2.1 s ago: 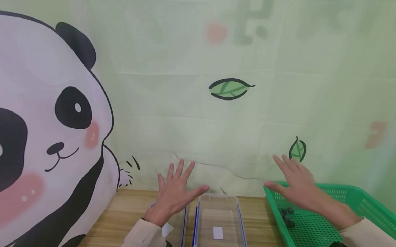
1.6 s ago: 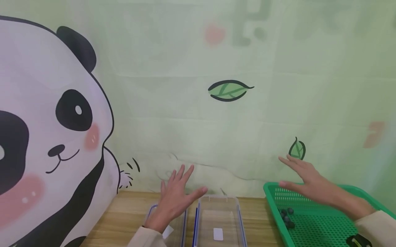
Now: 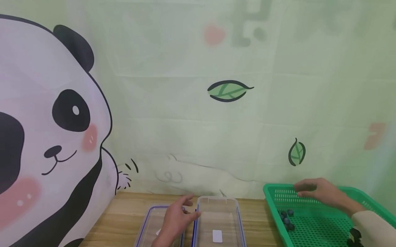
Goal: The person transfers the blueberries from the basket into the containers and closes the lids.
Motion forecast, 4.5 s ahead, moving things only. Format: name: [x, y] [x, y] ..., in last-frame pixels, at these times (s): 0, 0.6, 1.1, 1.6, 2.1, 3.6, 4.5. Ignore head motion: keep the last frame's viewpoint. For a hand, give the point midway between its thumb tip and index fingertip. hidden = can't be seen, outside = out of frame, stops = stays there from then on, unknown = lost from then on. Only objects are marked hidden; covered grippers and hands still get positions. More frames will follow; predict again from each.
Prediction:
blueberry: [290, 213] [290, 213] [290, 213] [291, 213] [291, 208] [248, 192] [211, 231]
right hand: [285, 186] [285, 197] [282, 204] [281, 208] [279, 200] [242, 186] [208, 222]

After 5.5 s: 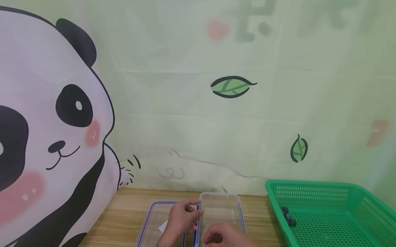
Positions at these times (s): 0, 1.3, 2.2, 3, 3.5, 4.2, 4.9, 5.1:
blueberry: [293, 222] [293, 222] [293, 222] [293, 222] [292, 222] [291, 220] [284, 191] [279, 189]
right hand: [203, 235] [241, 182] [272, 179] [284, 204] [284, 214] [283, 210] [275, 185] [270, 183]

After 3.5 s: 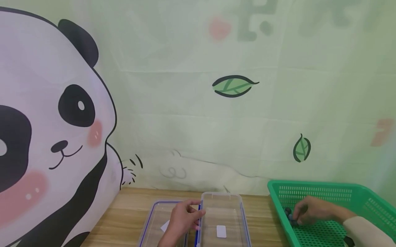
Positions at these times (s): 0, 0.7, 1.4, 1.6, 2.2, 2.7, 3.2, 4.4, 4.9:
blueberry: [295, 222] [294, 220] [286, 191] [281, 189] [258, 195] [238, 211] [226, 233] hidden hidden
right hand: [287, 214] [286, 210] [277, 185] [272, 183] [251, 187] [233, 203] [222, 222] [218, 238] [226, 220]

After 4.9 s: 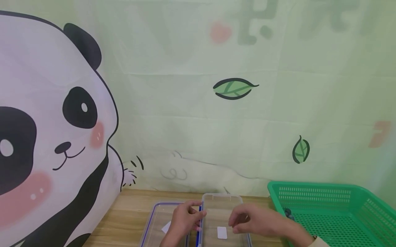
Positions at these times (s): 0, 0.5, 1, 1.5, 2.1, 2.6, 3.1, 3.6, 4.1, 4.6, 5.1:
blueberry: [291, 218] [291, 218] [291, 218] [291, 218] [291, 218] [291, 210] [285, 191] [264, 198] [243, 228] [237, 243] [237, 245]
right hand: [227, 220] [249, 191] [269, 182] [279, 193] [282, 208] [281, 201] [274, 185] [255, 192] [236, 219] [231, 234] [230, 236]

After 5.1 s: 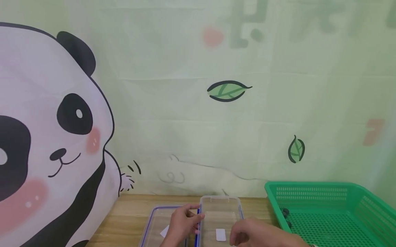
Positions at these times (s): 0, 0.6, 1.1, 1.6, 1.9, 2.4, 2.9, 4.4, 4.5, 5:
blueberry: [285, 212] [285, 212] [285, 212] [285, 212] [285, 212] [285, 212] [286, 210] [251, 199] [248, 204] [238, 236]
right hand: [228, 237] [233, 228] [250, 199] [268, 188] [274, 192] [275, 199] [277, 204] [244, 195] [241, 199] [232, 228]

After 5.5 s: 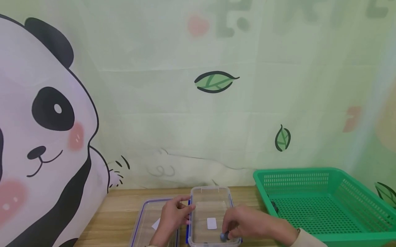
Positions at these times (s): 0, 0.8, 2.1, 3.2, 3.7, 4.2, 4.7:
blueberry: [227, 234] hidden [220, 217] stops
blueberry: [273, 204] [273, 204] [273, 204] [273, 204] [274, 203] [274, 203] [273, 194]
right hand: [222, 227] [222, 230] [252, 172] [266, 190] [266, 196] [266, 195] [265, 187]

